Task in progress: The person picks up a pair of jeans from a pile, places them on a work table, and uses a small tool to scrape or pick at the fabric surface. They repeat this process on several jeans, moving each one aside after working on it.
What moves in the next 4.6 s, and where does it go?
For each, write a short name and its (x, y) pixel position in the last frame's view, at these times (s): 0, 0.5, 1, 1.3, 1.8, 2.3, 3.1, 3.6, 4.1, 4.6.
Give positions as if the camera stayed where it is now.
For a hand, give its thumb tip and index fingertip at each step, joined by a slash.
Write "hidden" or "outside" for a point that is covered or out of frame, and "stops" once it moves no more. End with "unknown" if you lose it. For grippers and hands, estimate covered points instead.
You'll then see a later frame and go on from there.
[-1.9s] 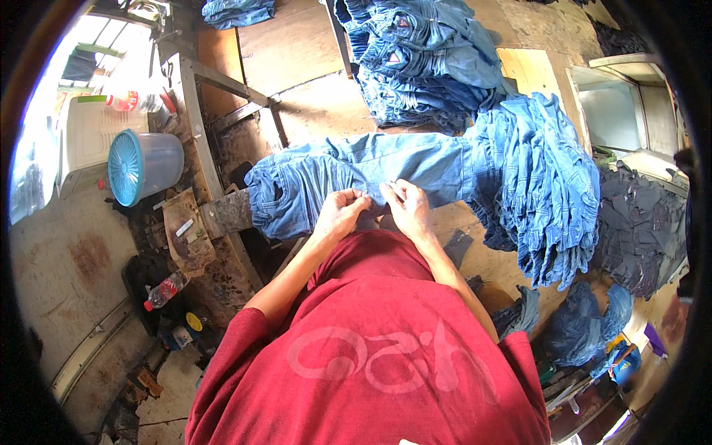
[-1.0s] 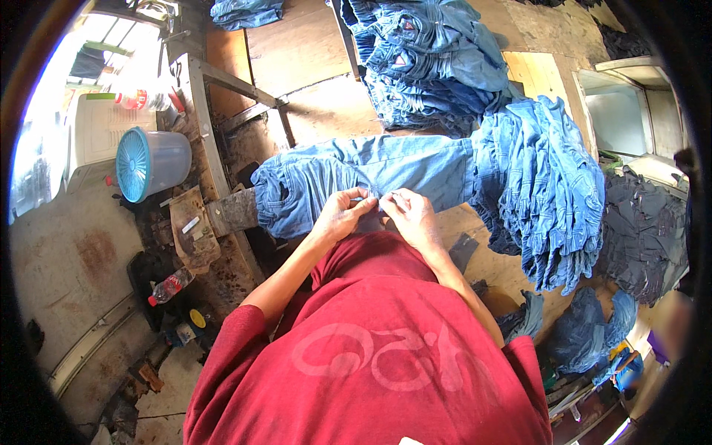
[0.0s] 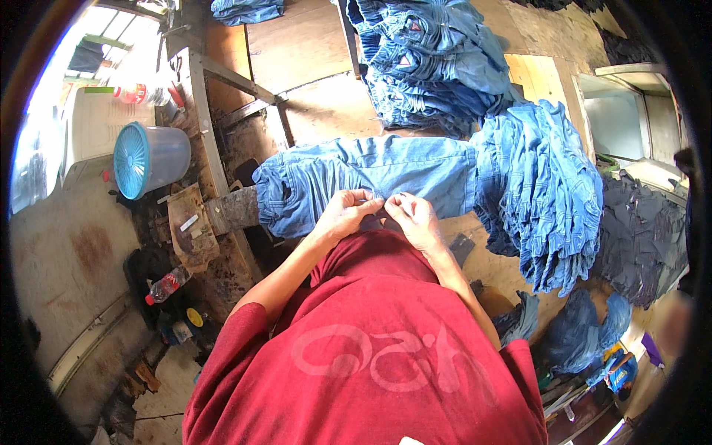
small metal blade: (402, 199) (417, 203) (405, 198) (406, 201) (416, 172) (382, 191) (371, 187) (415, 182) (396, 198) (404, 195)
left hand: (380, 199)/(377, 207) (369, 202)/(369, 207) (370, 205)/(369, 209) (373, 208)/(372, 213) (352, 204)/(361, 164) (346, 211)/(365, 169) (343, 209)/(368, 171) (374, 193)/(373, 196) (374, 195)/(375, 193) (376, 192)/(374, 201)
right hand: (387, 204)/(388, 209) (398, 197)/(398, 212) (394, 197)/(400, 209) (394, 200)/(405, 214) (414, 180)/(419, 173) (387, 184)/(398, 193) (375, 201)/(378, 190) (407, 191)/(415, 190) (380, 196)/(384, 201) (388, 196)/(384, 202)

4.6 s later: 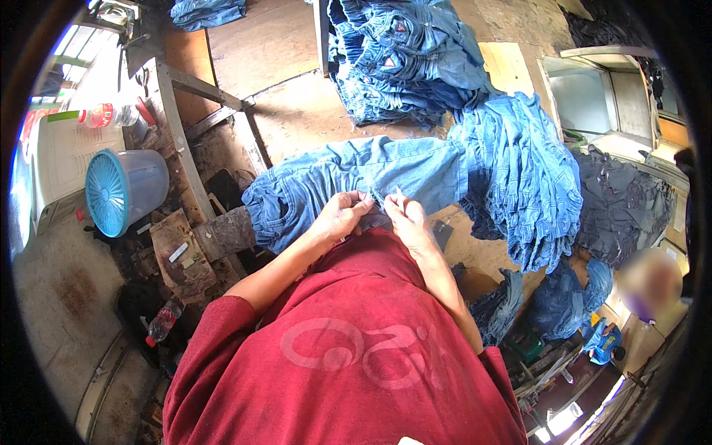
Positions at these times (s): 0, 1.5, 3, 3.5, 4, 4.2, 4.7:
light blue jeans: (356, 180) (360, 177) (370, 186) (455, 147) (382, 155) (372, 164) (365, 186)
small metal blade: (400, 199) (402, 181) hidden hidden hidden hidden hidden
left hand: (375, 200)/(372, 208) (353, 217)/(360, 179) (336, 243)/(305, 240) (454, 179)/(455, 184) (296, 155)/(314, 141) (284, 184)/(294, 170) (311, 265)/(305, 259)
right hand: (385, 201)/(382, 207) (399, 188)/(400, 188) (469, 145)/(471, 141) (514, 107)/(524, 109) (397, 225)/(412, 206) (396, 226)/(397, 209) (446, 163)/(467, 164)

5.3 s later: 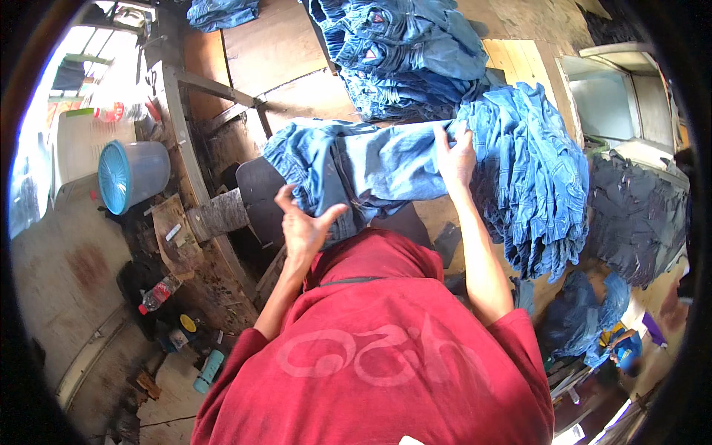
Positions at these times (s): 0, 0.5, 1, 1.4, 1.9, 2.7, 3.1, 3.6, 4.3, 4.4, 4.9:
light blue jeans: (358, 169) (315, 180) (332, 175) stops
small metal blade: hidden (444, 178) (468, 183) (453, 167) (402, 160) (406, 159) (358, 155) (366, 191) (362, 170) (364, 185) (362, 169)
left hand: (326, 207)/(288, 191) (249, 251)/(223, 211) (363, 124)/(359, 125) (384, 120)/(358, 127) (383, 112)/(365, 125) (383, 114)/(367, 123) (381, 112)/(368, 122) stops
right hand: (440, 129)/(460, 133) (426, 168)/(445, 167) (438, 182)/(447, 184) (438, 167)/(444, 172) (396, 165)/(407, 158) (407, 165)/(417, 157) (360, 163)/(359, 156) (367, 196)/(365, 190) (363, 184)/(363, 172) (365, 193)/(364, 181) (365, 180)/(363, 172)

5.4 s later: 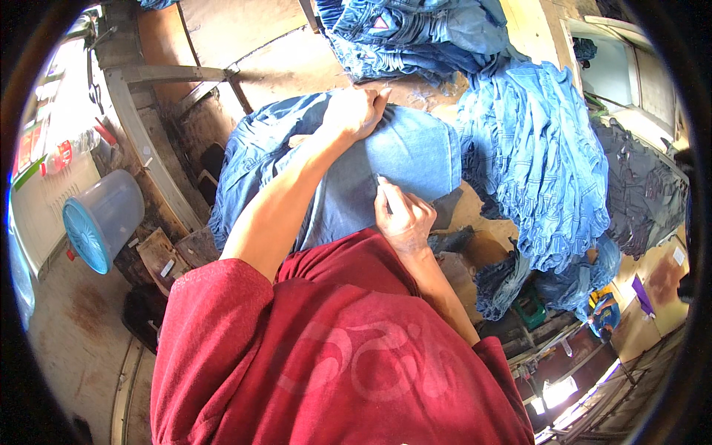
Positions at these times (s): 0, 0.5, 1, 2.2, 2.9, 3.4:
light blue jeans: (338, 172) (339, 172) (340, 173) (341, 174) (338, 185) (339, 197)
small metal blade: (382, 180) (384, 184) (386, 185) (414, 184) (422, 191) (428, 195)
left hand: (390, 93)/(371, 105) (390, 94)/(372, 106) (389, 94)/(372, 105) (389, 94)/(369, 97) (350, 196)/(346, 188) (394, 208)/(392, 202)
right hand: (384, 189)/(383, 182) (386, 195)/(386, 187) (388, 196)/(388, 190) (406, 190)/(412, 180) (412, 175)/(420, 179) (409, 190)/(415, 186)

